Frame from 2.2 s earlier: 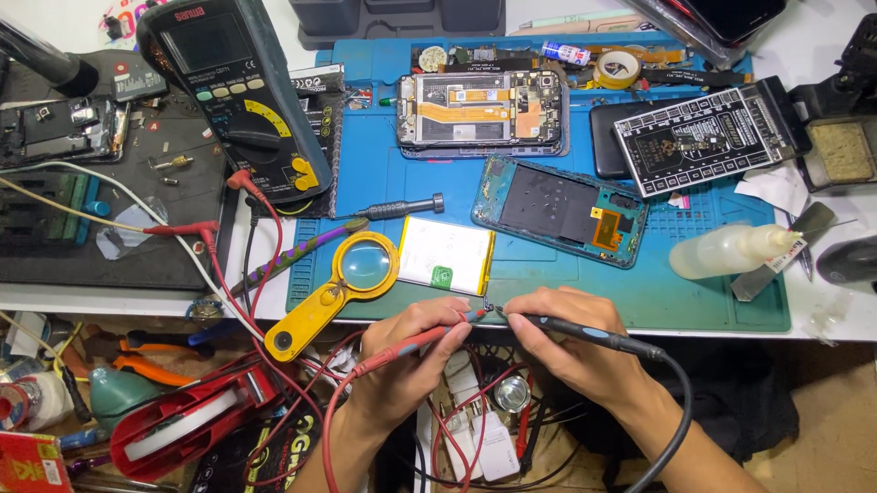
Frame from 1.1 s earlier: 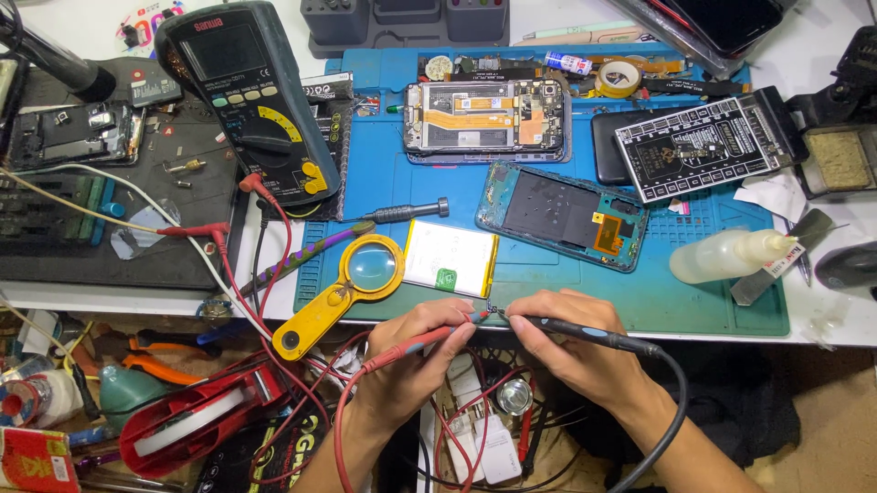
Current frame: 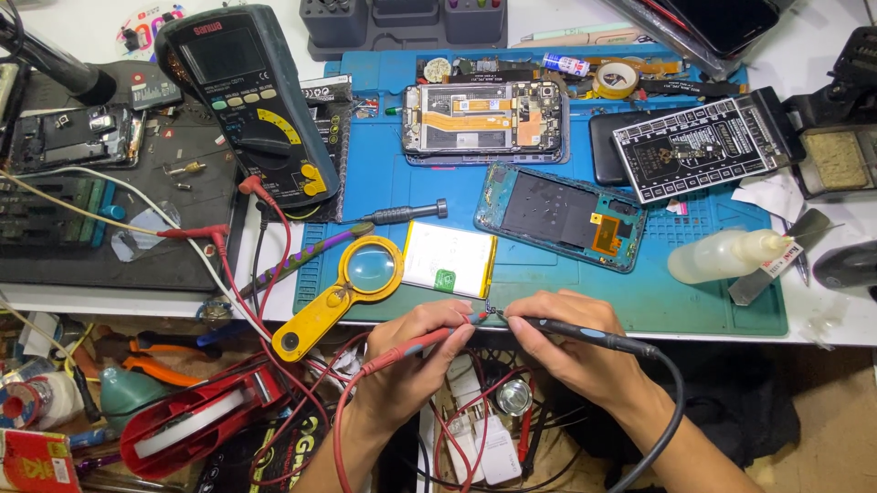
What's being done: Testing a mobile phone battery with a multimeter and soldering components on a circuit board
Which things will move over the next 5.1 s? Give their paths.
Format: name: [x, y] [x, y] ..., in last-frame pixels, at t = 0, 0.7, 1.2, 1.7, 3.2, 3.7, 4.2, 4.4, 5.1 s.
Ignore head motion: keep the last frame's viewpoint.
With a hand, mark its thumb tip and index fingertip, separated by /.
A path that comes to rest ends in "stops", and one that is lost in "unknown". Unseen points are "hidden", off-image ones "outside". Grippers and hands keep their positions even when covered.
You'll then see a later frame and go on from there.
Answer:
red test probe with blue-grey grip: [414, 345] [413, 346] [413, 346] [412, 346] [404, 347] [502, 436] outside outside [70, 471]
black test probe with blue-grey grip: [578, 333] [577, 333] [577, 333] [577, 334] [605, 342] [536, 419] [138, 458] outside [80, 386]
left hand: [466, 330]/[463, 321] [466, 330]/[463, 321] [469, 331]/[463, 322] [466, 330]/[463, 321] [461, 331]/[455, 320] outside/[510, 440] outside outside [481, 416]/[478, 404]
right hand: [515, 322]/[510, 327] [515, 324]/[510, 326] [515, 324]/[510, 326] [515, 322]/[510, 327] [544, 308]/[529, 298] [509, 352]/[504, 357] [515, 452]/outside [552, 394]/[521, 359] [586, 375]/[588, 369]

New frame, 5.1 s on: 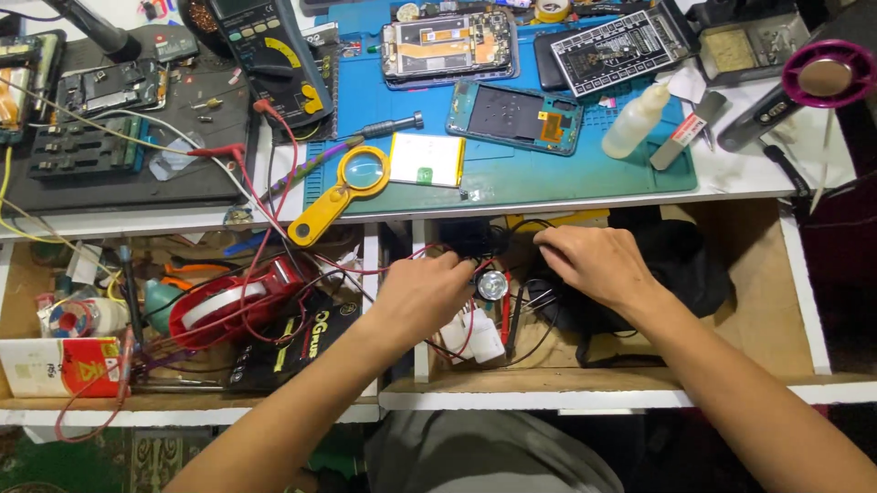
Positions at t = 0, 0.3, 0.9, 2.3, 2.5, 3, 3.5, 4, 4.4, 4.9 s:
slim bright red test probe: [506, 312] [506, 312] [462, 288] [490, 367] [455, 362] [381, 289] [384, 226] [414, 214] stops
slim black test probe: hidden hidden hidden [512, 335] [533, 317] [618, 267] [500, 233] [508, 229] stops
left hand: [462, 290]/[458, 280] [478, 270]/[481, 267] [382, 287]/[429, 264] [492, 330]/[480, 330] [482, 310]/[474, 295] [393, 278]/[444, 226] [428, 204]/[436, 179] [449, 201]/[445, 198] stops
right hand: [544, 249]/[546, 246] [544, 272]/[545, 267] [486, 316]/[508, 324] [531, 335]/[523, 327] [544, 414]/[578, 386] [556, 223]/[526, 203] [482, 217]/[467, 212] [484, 222]/[476, 218] [485, 216]/[477, 216] [486, 214]/[478, 216]

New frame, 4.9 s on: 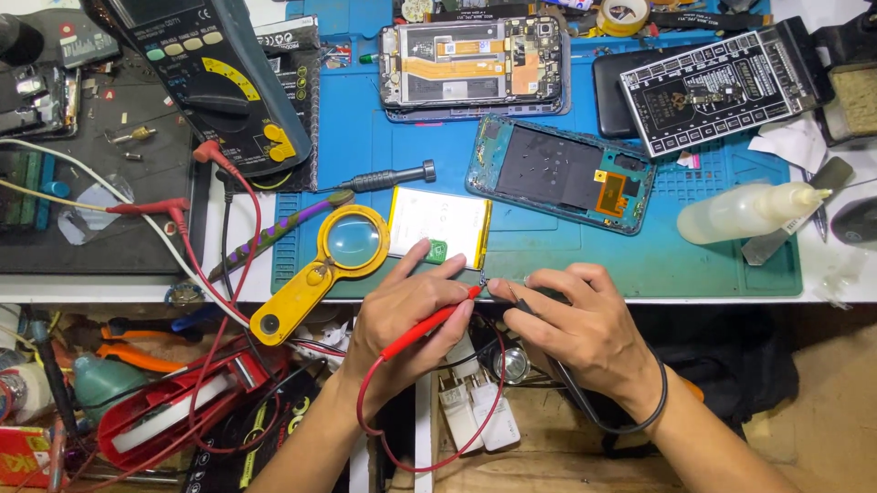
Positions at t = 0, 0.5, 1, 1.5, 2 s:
slim black test probe: [548, 348] [548, 347] [582, 348] [594, 265] [575, 263]
right hand: [519, 320]/[507, 321] [518, 324]/[510, 322] [539, 311]/[514, 296] [515, 277]/[512, 268] [500, 272]/[496, 273]

